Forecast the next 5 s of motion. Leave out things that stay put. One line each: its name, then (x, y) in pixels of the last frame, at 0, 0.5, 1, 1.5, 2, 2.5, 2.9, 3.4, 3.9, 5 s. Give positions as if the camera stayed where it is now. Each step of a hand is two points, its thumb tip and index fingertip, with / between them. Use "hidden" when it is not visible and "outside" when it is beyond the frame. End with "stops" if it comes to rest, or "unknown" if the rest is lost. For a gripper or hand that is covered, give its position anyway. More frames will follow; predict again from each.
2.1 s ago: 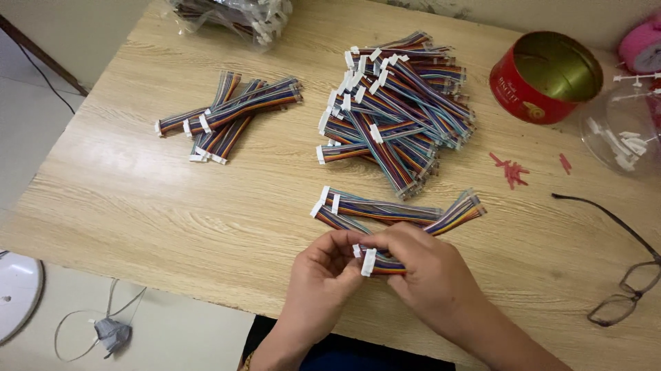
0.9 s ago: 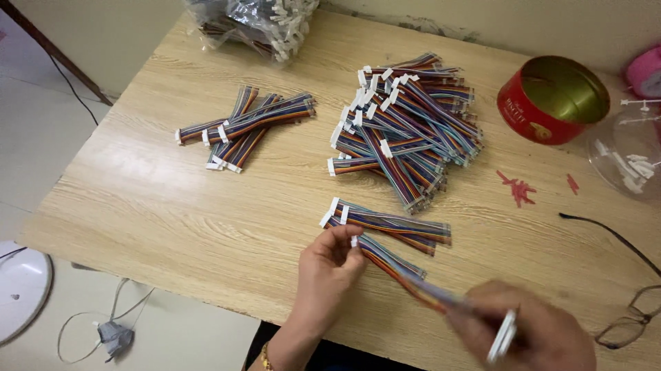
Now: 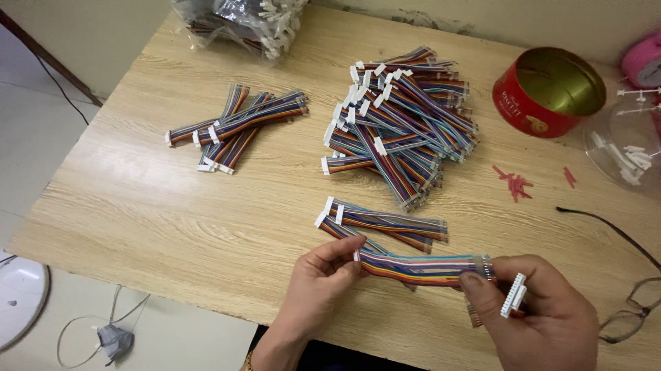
rainbow ribbon cable with white connector: (421, 270) (411, 278) (423, 214) (419, 218) (433, 218) (409, 234) (420, 212) (416, 215) (436, 224) (433, 219)
rainbow ribbon cable with white connector: (510, 301) (501, 325) (520, 251) (460, 269) (410, 270) (408, 276) (408, 274) (410, 275) (409, 279) (422, 267)
left hand: (357, 262)/(364, 241) (358, 254)/(362, 235) (357, 255)/(363, 235) (355, 253)/(361, 235) (364, 264)/(364, 242) (372, 267)/(372, 246) (366, 264)/(366, 244) (363, 260)/(366, 246) (365, 263)/(367, 249) (368, 266)/(372, 252)
right hand: (471, 282)/(481, 276) (452, 296)/(467, 290) (478, 237)/(482, 213) (435, 281)/(439, 270) (386, 274)/(391, 251) (389, 281)/(389, 258) (386, 279)/(390, 263) (388, 279)/(393, 262) (387, 284)/(385, 260) (395, 274)/(388, 258)

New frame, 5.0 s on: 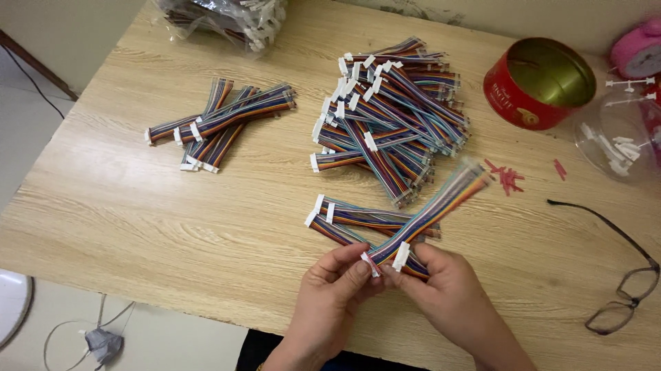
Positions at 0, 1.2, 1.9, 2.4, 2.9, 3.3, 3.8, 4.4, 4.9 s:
rainbow ribbon cable with white connector: (428, 216) (440, 249) (430, 259) (431, 226) (433, 225) (430, 224) (416, 210) (424, 225) (426, 223)
rainbow ribbon cable with white connector: (417, 265) (407, 290) (401, 299) (411, 284) (415, 284) (415, 283) (410, 279) (436, 277) (438, 276)
right hand: (390, 273)/(382, 257) (386, 292)/(382, 273) (386, 314)/(386, 283) (386, 283)/(394, 274) (389, 281)/(395, 271) (387, 282)/(393, 271) (384, 278)/(390, 272) (384, 277)/(386, 264) (377, 277)/(386, 268)

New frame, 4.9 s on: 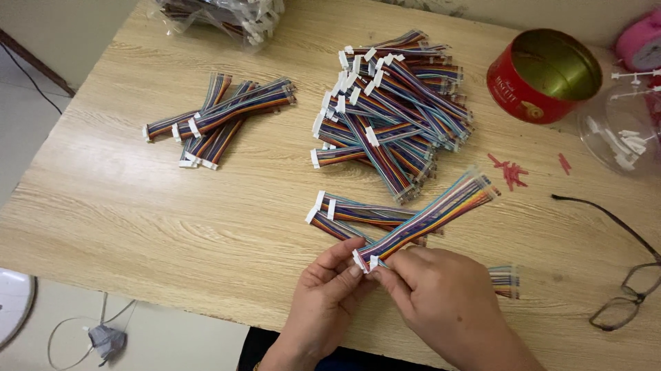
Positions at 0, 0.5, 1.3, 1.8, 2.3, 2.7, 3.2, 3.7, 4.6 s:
rainbow ribbon cable with white connector: (427, 220) (417, 233) (413, 233) (409, 229) (408, 231) (405, 231) (406, 226) (282, 120) (228, 122)
rainbow ribbon cable with white connector: (439, 273) (447, 272) (433, 265) (428, 259) (426, 262) (385, 256) (416, 258) (485, 250) (380, 273)
left hand: (356, 266)/(362, 243) (361, 271)/(367, 245) (358, 260)/(366, 244) (356, 260)/(365, 247) (356, 258)/(363, 246) (351, 255)/(360, 242) (354, 257)/(361, 244) (218, 154)/(231, 144) (366, 269)/(367, 263)
right hand: (378, 274)/(387, 265) (384, 273)/(394, 268) (383, 264)/(390, 265) (375, 265)/(388, 266) (376, 263)/(381, 265) (377, 262)/(382, 263) (371, 261)/(383, 264) (458, 252)/(454, 256) (392, 282)/(394, 287)

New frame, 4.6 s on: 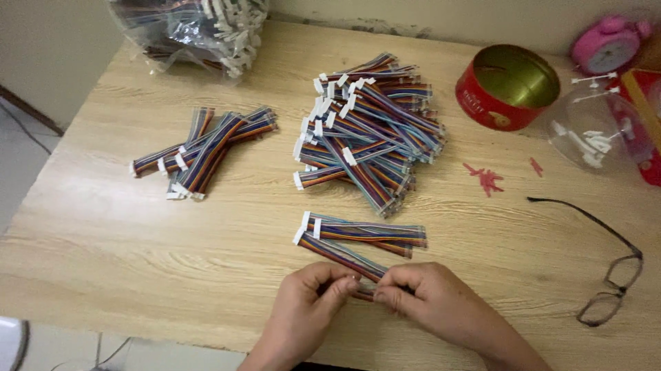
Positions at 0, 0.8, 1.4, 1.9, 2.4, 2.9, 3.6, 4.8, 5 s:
rainbow ribbon cable with white connector: (368, 289) (406, 265) (377, 233) (377, 236) (383, 243) (399, 234) (397, 245) (383, 248) (382, 249)
small red plastic clip: hidden hidden hidden hidden (410, 238) (357, 263) (348, 254) (352, 246) (353, 248)
left hand: (354, 285)/(354, 280) (341, 256)/(350, 259) (316, 247)/(324, 245) (323, 250)/(329, 247) (337, 249)/(348, 249) (336, 250)/(346, 251) (340, 249)/(351, 251) (342, 242)/(352, 245) (342, 243)/(351, 247)
right hand: (380, 297)/(383, 301) (373, 265)/(382, 260) (499, 185)/(504, 182) (465, 164)/(474, 165) (419, 247)/(405, 226) (372, 267)/(364, 259) (350, 269)/(338, 238) (357, 260)/(350, 232) (359, 264)/(353, 235)

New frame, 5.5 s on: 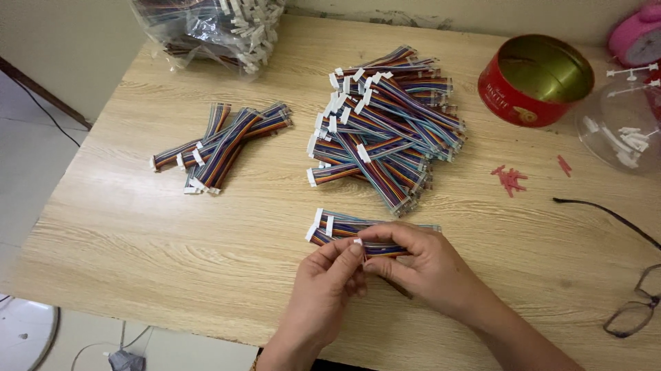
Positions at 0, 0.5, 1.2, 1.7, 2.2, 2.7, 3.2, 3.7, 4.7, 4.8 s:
rainbow ribbon cable with white connector: (390, 249) (390, 251) (395, 251) (394, 255) (428, 259) (427, 261) (427, 261) (427, 262) (384, 235) (388, 237)
left hand: (354, 248)/(365, 247) (351, 246)/(362, 246) (360, 252)/(373, 248) (361, 250)/(371, 252) (357, 251)/(363, 241) (358, 259)/(357, 236) (358, 255)/(358, 237) (352, 253)/(352, 235) (325, 253)/(323, 241) (324, 253)/(324, 242)
right hand: (368, 263)/(361, 238) (367, 265)/(365, 243) (372, 264)/(360, 233) (372, 268)/(361, 236) (374, 281)/(370, 248) (373, 281)/(365, 246) (372, 279)/(371, 243) (372, 277)/(367, 245) (470, 182)/(467, 167) (454, 188)/(453, 176)

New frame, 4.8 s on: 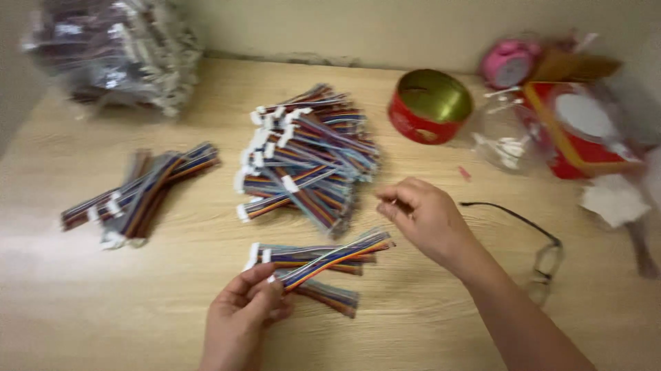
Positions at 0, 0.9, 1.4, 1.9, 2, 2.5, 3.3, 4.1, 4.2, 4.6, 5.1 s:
rainbow ribbon cable with white connector: (333, 258) (260, 238) (348, 256) (364, 264) (362, 259) (363, 261) (361, 267) (359, 267) (361, 266) (364, 266) (376, 266)
rainbow ribbon cable with white connector: (308, 255) (288, 254) (335, 290) (377, 283) (378, 286) (375, 285) (339, 300) (338, 300) (334, 298) (342, 295) (370, 284)
left hand: (271, 284)/(271, 273) (200, 283)/(200, 271) (291, 284)/(290, 270) (313, 296)/(313, 283) (313, 297)/(313, 284) (314, 298)/(316, 286) (310, 298)/(304, 277) (308, 297)/(303, 279) (310, 295)/(310, 281) (310, 296)/(313, 284) (312, 299)/(315, 285)
right hand: (381, 205)/(380, 194) (298, 252)/(305, 242) (323, 289)/(328, 288) (330, 295)/(353, 288) (328, 295)/(351, 289) (327, 297)/(354, 290) (354, 308)/(311, 282) (347, 306)/(306, 283) (335, 315)/(309, 270) (329, 317)/(336, 286) (330, 302)/(350, 293)

